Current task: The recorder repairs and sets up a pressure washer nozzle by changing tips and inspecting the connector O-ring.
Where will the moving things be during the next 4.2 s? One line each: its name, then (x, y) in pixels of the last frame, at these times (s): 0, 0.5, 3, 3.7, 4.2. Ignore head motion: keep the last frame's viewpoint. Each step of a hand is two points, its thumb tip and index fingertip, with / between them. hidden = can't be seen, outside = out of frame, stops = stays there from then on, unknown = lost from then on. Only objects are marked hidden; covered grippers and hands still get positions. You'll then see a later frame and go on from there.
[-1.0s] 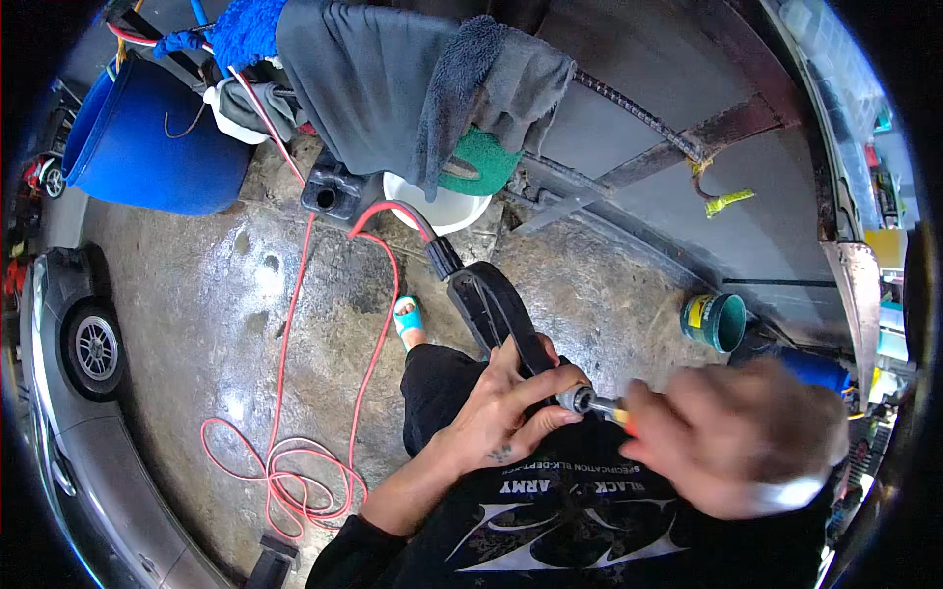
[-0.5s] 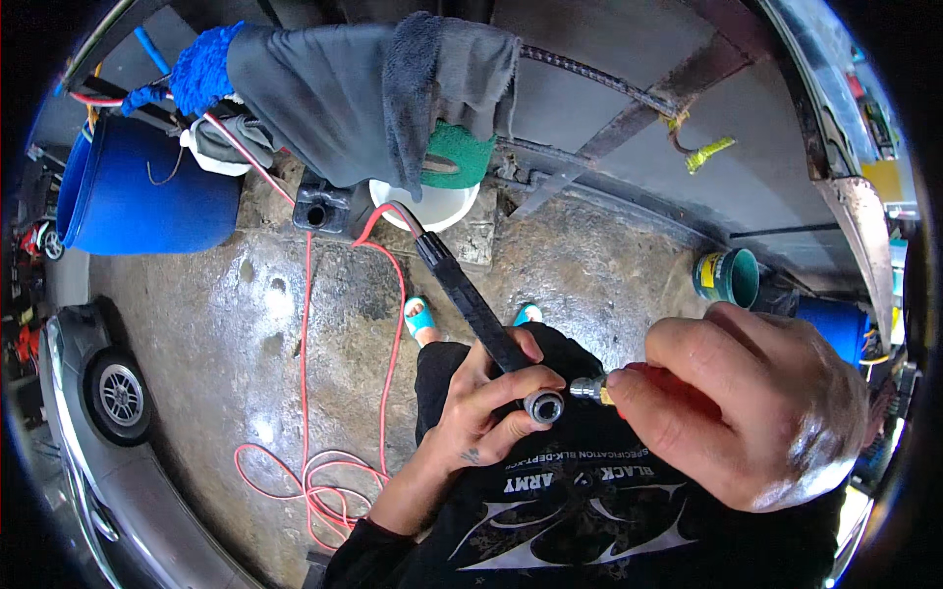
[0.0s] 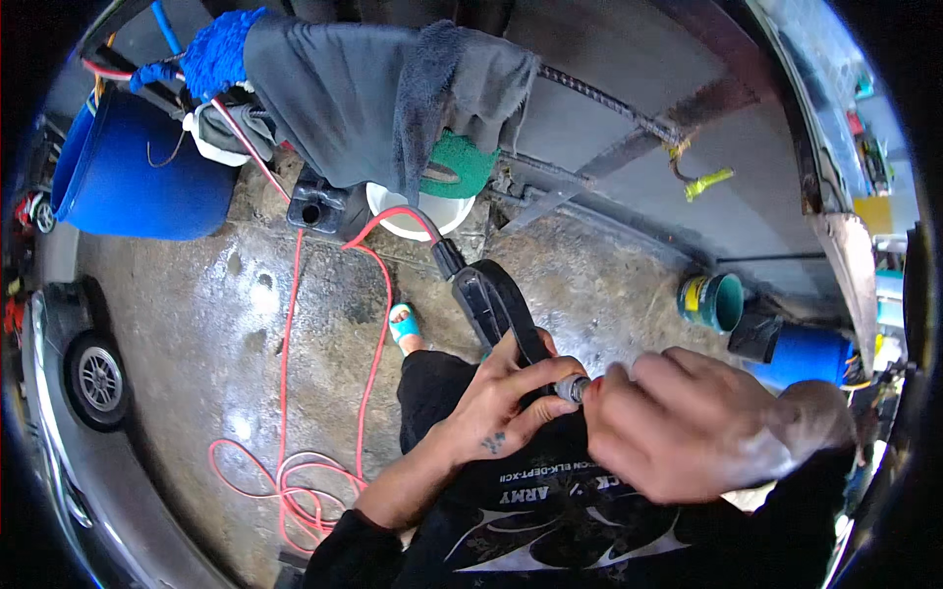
black pressure washer spray gun: (504, 317) (456, 293) hidden hidden hidden
orange nozzle tip: (595, 390) (567, 256) hidden hidden hidden
left hand: (569, 410)/(573, 368) (543, 353)/(532, 284) (252, 323)/(262, 327) (272, 276)/(284, 279) (288, 273)/(296, 275)
right hand: (621, 441)/(624, 416) (605, 339)/(588, 153) unknown

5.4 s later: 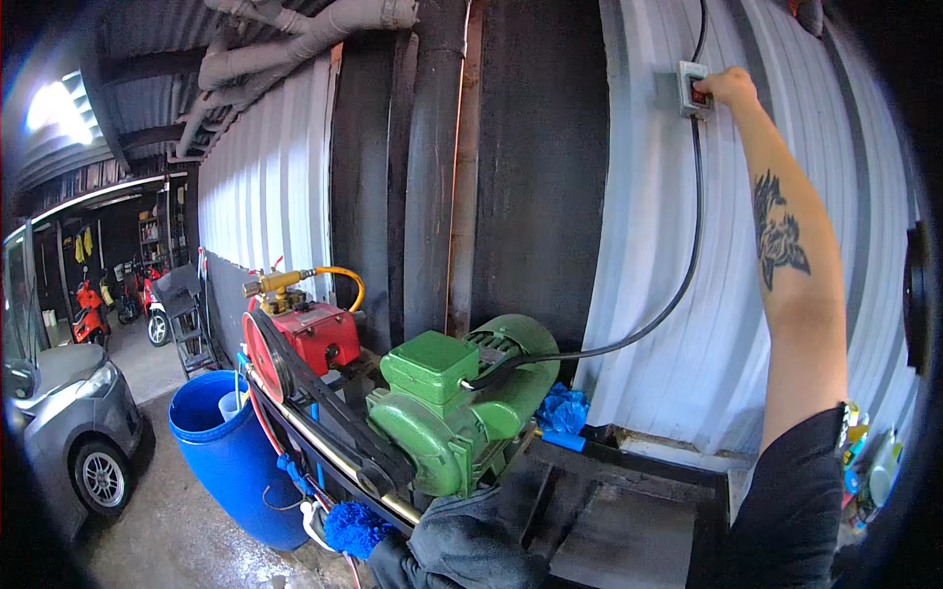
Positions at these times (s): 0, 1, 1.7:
right hand: (696, 84)/(716, 82) (540, 125)/(552, 118) outside

